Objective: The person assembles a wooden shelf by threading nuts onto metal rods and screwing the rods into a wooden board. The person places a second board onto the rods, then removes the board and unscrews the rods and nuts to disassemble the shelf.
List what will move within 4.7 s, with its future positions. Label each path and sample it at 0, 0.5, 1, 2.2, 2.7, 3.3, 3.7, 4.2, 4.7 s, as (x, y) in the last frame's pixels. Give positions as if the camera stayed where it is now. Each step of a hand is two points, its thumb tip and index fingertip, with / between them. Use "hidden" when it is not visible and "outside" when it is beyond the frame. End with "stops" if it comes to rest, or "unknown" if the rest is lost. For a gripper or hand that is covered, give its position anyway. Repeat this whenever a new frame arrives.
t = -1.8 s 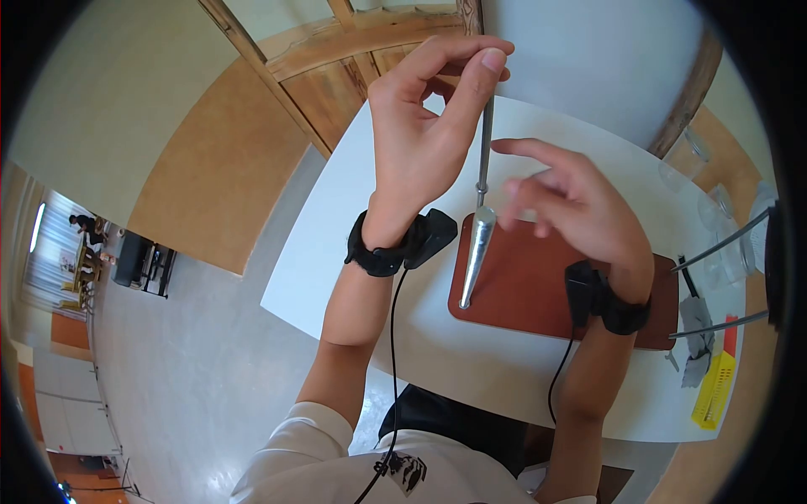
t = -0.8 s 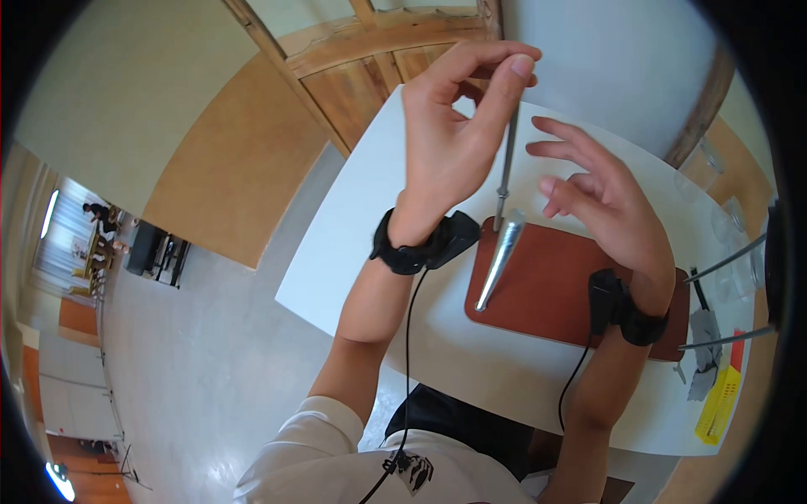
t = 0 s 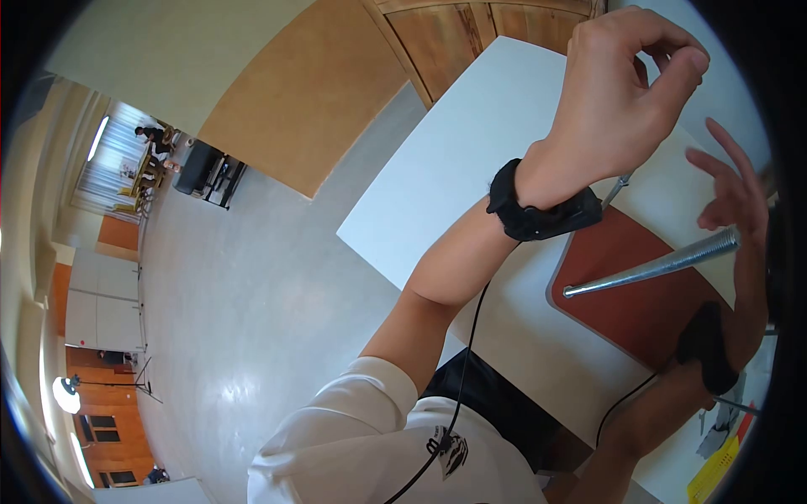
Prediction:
small silver metal nut: (623, 181) (622, 181) (626, 181) (639, 184) (636, 186) (635, 190) (642, 193) stops
left hand: (709, 66)/(702, 49) (690, 65)/(686, 65) (706, 66)/(700, 55) (710, 70)/(706, 64) stops
right hand: (706, 188)/(703, 129) (670, 186)/(667, 133) (648, 195)/(645, 142) (679, 187)/(692, 121) (652, 208)/(656, 133) (686, 231)/(685, 149) (661, 257)/(661, 150) (682, 276)/(683, 159) (673, 242)/(678, 145)

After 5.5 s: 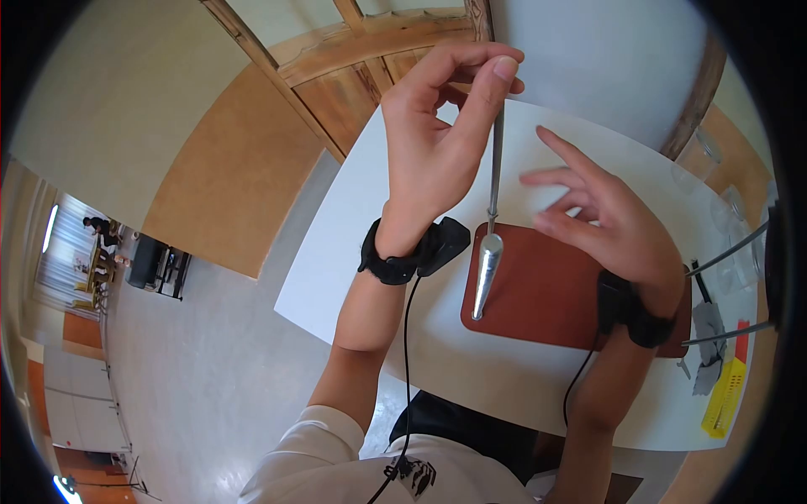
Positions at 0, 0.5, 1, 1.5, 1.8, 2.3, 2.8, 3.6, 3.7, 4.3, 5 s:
right hand: (538, 218)/(540, 139) (522, 232)/(517, 147) (509, 245)/(510, 164) (518, 247)/(513, 179) (510, 240)/(511, 164) (528, 235)/(523, 169) (524, 220)/(531, 148) (521, 236)/(525, 165) (513, 236)/(517, 161) (525, 244)/(524, 174) (510, 262)/(502, 195)

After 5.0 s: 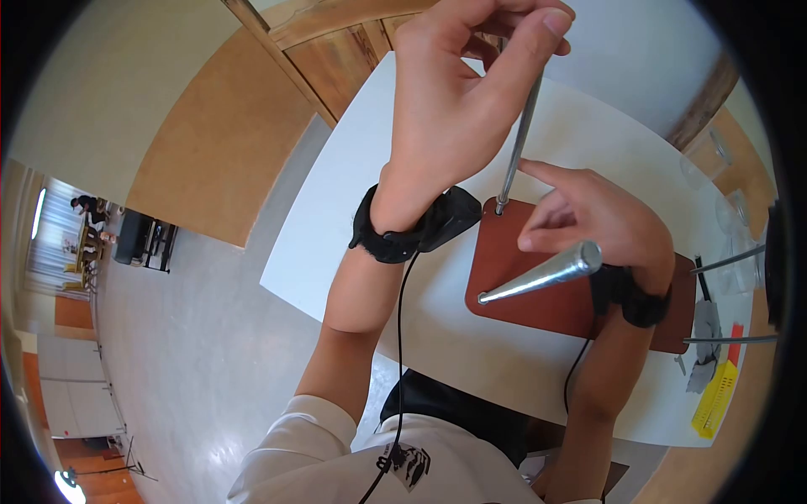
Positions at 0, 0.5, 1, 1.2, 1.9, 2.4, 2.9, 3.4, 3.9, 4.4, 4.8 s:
left hand: (552, 19)/(552, 11) (552, 19)/(552, 12) (550, 20)/(550, 11) (548, 16)/(547, 9) (539, 21)/(542, 24) (537, 24)/(535, 29) (538, 20)/(541, 23) (566, 17)/(559, 9) (556, 19)/(555, 12) (555, 16)/(556, 12) (555, 26)/(555, 21)
right hand: (528, 243)/(519, 168) (530, 226)/(529, 142) (522, 235)/(516, 144) (529, 240)/(525, 155) (527, 236)/(521, 141) (515, 238)/(501, 160) (517, 231)/(511, 152) (509, 235)/(503, 162) (513, 247)/(501, 177) (516, 226)/(507, 169) (500, 212)/(502, 203)

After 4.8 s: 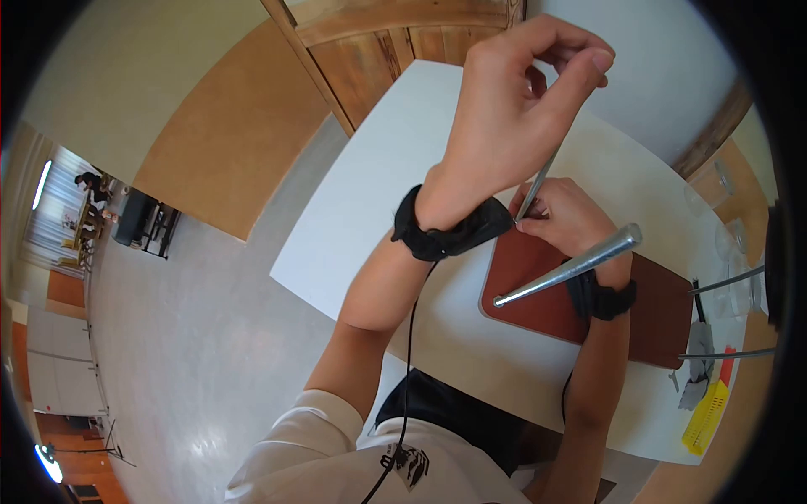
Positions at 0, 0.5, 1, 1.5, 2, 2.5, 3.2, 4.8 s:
small silver metal nut: (518, 223) (515, 208) (511, 194) (507, 180) stops
left hand: (601, 65)/(599, 59) (588, 81)/(586, 42) (466, 206)/(480, 179) (455, 211)/(459, 205) (454, 217)/(459, 208) (495, 359)/(490, 368) unknown
right hand: (521, 222)/(523, 215) (525, 212)/(524, 202) (538, 216)/(537, 210) (563, 341)/(586, 278) (543, 305)/(571, 241) unknown

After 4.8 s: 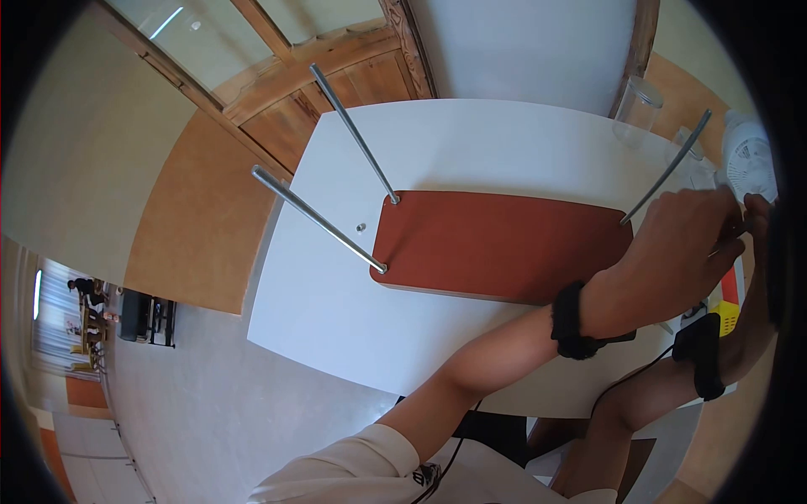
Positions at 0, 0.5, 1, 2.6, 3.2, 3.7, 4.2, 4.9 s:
left hand: (729, 235)/(724, 226) (729, 242)/(713, 246) (730, 239)/(722, 236) (741, 231)/(755, 208) (741, 234)/(751, 218) (753, 228)/(759, 242) (752, 228)/(754, 266) (741, 228)/(743, 206)
right hand: (754, 187)/(750, 172) (759, 194)/(756, 181) (761, 224)/(760, 214) (752, 219)/(749, 211) (760, 220)/(757, 217) unknown

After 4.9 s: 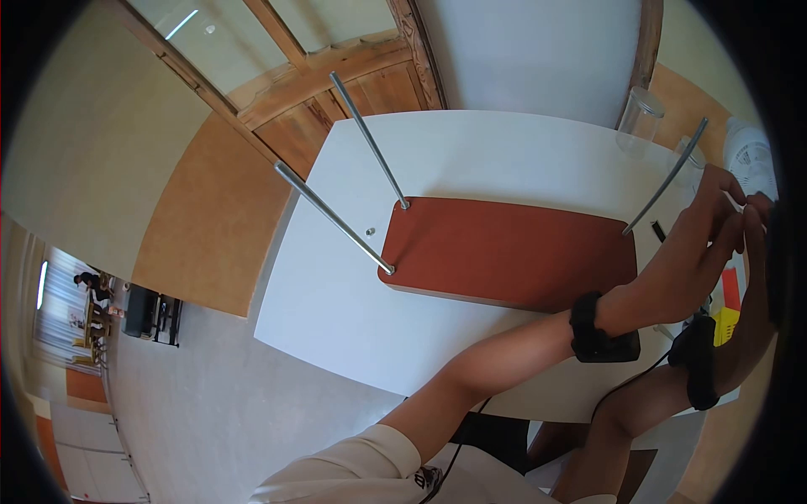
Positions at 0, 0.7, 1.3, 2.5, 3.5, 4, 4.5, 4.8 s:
left hand: (733, 222)/(734, 200) (738, 220)/(742, 225) (739, 224)/(737, 246) (733, 246)/(730, 233) (729, 241)/(726, 200) (727, 236)/(727, 204) (737, 259)/(756, 221) outside

